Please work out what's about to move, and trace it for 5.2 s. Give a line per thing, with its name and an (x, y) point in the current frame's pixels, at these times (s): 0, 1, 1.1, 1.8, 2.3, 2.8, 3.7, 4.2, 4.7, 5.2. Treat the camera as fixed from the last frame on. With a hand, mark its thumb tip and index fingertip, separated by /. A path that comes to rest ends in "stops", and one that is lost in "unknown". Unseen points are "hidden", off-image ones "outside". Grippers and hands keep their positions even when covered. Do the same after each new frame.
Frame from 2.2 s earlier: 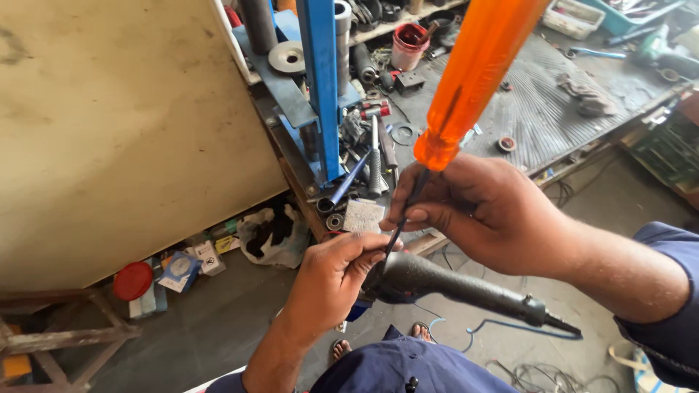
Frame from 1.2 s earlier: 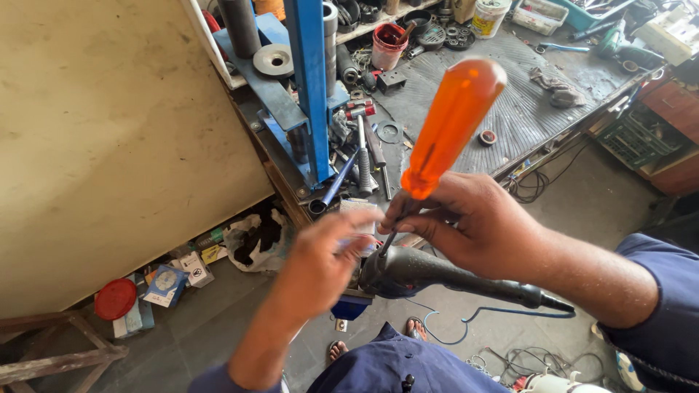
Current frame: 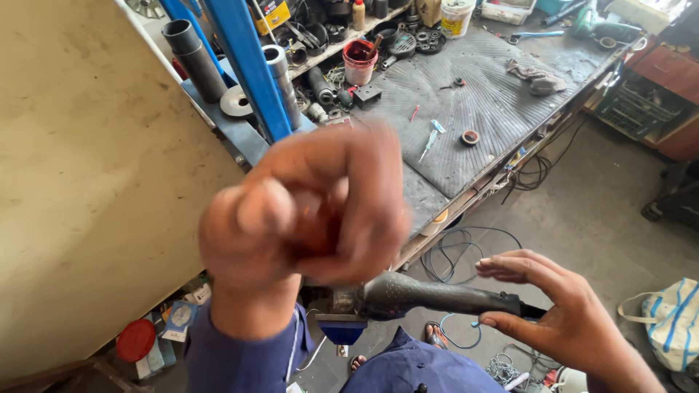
orange-handled screwdriver: (319, 227) (381, 196) (384, 239) (358, 189) (313, 166) (335, 246) hidden hidden (368, 254) (437, 243)
left hand: (333, 112)/(354, 199) (356, 56)/(392, 134) (353, 104)/(388, 180) (318, 128)/(351, 179) (320, 126)/(348, 128) (260, 211)/(286, 203) (268, 198)/(286, 219) (340, 145)/(367, 201) (282, 229)/(341, 241) (280, 123)/(291, 198)
right hand: (486, 322)/(486, 265) (481, 320)/(473, 284) (479, 319)/(473, 285) (477, 320)/(471, 284) (479, 321)/(473, 287) (488, 317)/(477, 288) (490, 319)/(479, 287) (484, 324)/(477, 289) (479, 323)/(469, 287) (512, 328)/(512, 301)

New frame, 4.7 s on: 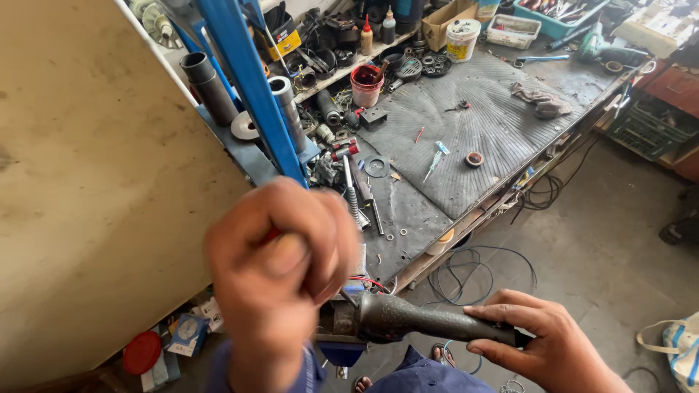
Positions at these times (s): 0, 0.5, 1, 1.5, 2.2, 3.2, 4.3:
orange-handled screwdriver: (341, 290) (401, 284) (475, 276) (537, 246) (524, 322) outside outside
left hand: (259, 268)/(321, 275) (262, 173)/(273, 236) (309, 224)/(381, 230) (527, 277)/(522, 205) (571, 352)/(497, 309) unknown
right hand: (474, 351)/(466, 314) (507, 358)/(507, 330) (493, 350)/(494, 322) (501, 354)/(509, 325) (510, 358)/(514, 323) (503, 364)/(509, 327) (560, 381)/(560, 339)

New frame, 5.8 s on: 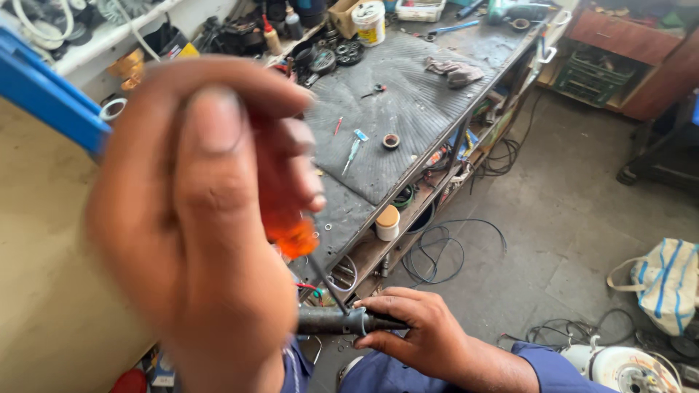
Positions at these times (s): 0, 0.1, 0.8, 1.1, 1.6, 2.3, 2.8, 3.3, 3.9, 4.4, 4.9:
orange-handled screwdriver: (288, 218) (290, 266) (237, 269) (250, 281) (273, 304) (289, 309) (298, 311) (295, 259) (292, 198) hidden hidden
left hand: (218, 147)/(263, 211) (230, 175)/(275, 228) (190, 150)/(270, 207) (204, 195)/(259, 240) (174, 92)/(241, 186) (245, 155)/(320, 226) (260, 189)/(288, 255) unknown
right hand: (362, 347)/(360, 304) (363, 347)/(361, 304) (361, 345)/(362, 302) (360, 345)/(361, 300) (360, 345)/(361, 303) (360, 338)/(361, 296) (361, 341)/(362, 299) (362, 341)/(363, 299) (360, 340)/(360, 300) (359, 341)/(359, 298) (367, 333)/(370, 307)

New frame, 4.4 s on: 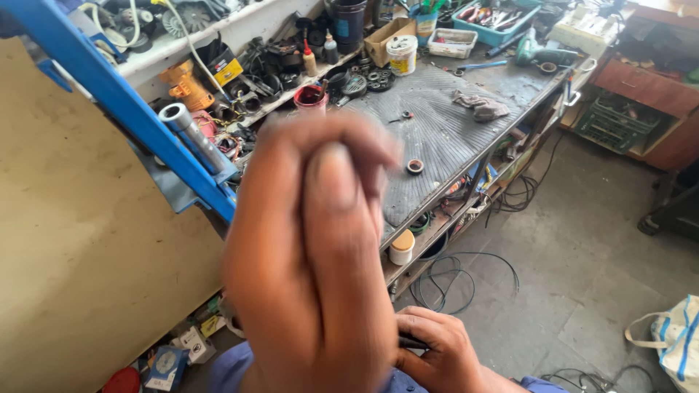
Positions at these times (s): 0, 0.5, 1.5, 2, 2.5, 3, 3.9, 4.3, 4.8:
orange-handled screwdriver: hidden hidden (340, 292) (348, 159) (271, 314) (209, 296) (232, 278) (243, 270) (379, 268)
left hand: (345, 154)/(407, 207) (334, 236)/(372, 254) (445, 146)/(446, 215) (372, 198)/(394, 227) (341, 172)/(363, 178) (342, 370)/(334, 319) (347, 374)/(354, 349) (341, 354)/(324, 324) (410, 391)/(426, 345)
right hand: (378, 362)/(382, 318) (386, 355)/(391, 328) (383, 357)/(393, 337) (375, 353)/(384, 329) (378, 350)/(392, 312) (386, 348)/(381, 328) (371, 335)/(376, 333) (350, 384)/(375, 328) (440, 281)/(408, 269)

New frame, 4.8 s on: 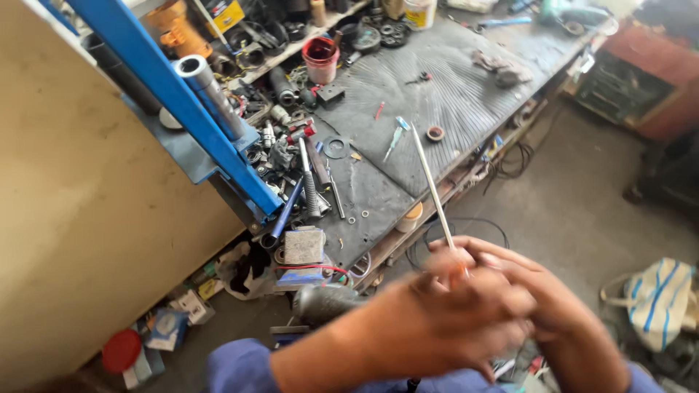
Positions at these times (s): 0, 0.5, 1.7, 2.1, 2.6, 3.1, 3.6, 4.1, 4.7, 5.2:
orange-handled screwdriver: (453, 251) (389, 177) (382, 180) stops
red-faced mallet with black grip: (306, 164) (307, 163) (360, 335) outside (301, 368) (342, 307) (319, 349) (363, 362) (273, 315) (288, 258)
left hand: (486, 371)/(505, 329) (333, 193)/(304, 177) outside outside outside outside outside outside (282, 392)/(278, 379) (258, 303)/(248, 284)
right hand: (491, 259)/(449, 245) (383, 196)/(384, 149) (346, 327)/(338, 280) (349, 325)/(342, 309) (340, 318)/(328, 300) (354, 342)/(337, 315) (347, 336)/(336, 313) (347, 341)/(334, 315) (357, 345)/(340, 303) (423, 385)/(402, 357)

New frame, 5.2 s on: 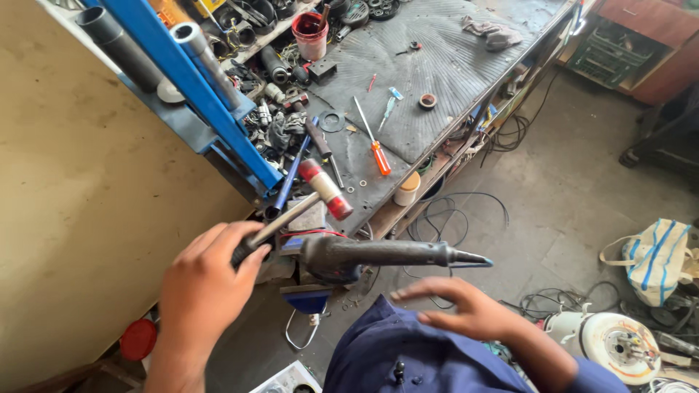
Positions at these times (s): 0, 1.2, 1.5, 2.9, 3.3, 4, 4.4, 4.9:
orange-handled screwdriver: (376, 146) (376, 146) (376, 146) (444, 68) (516, 58) (482, 107) (490, 109) (533, 123)
red-faced mallet with black grip: (289, 215) (328, 163) stops
left hand: (264, 248)/(254, 230) (308, 249)/(332, 232) (309, 250)/(334, 237) (330, 239)/(313, 227) (439, 222)/(441, 188) (445, 243)/(438, 227) (446, 243)/(442, 226) (455, 243)/(449, 226)
right hand: (422, 321)/(401, 299) (363, 260)/(346, 230) (367, 262)/(349, 231) (455, 40)/(441, 26) outside outside/(492, 39) outside/(522, 57) outside/(571, 65)

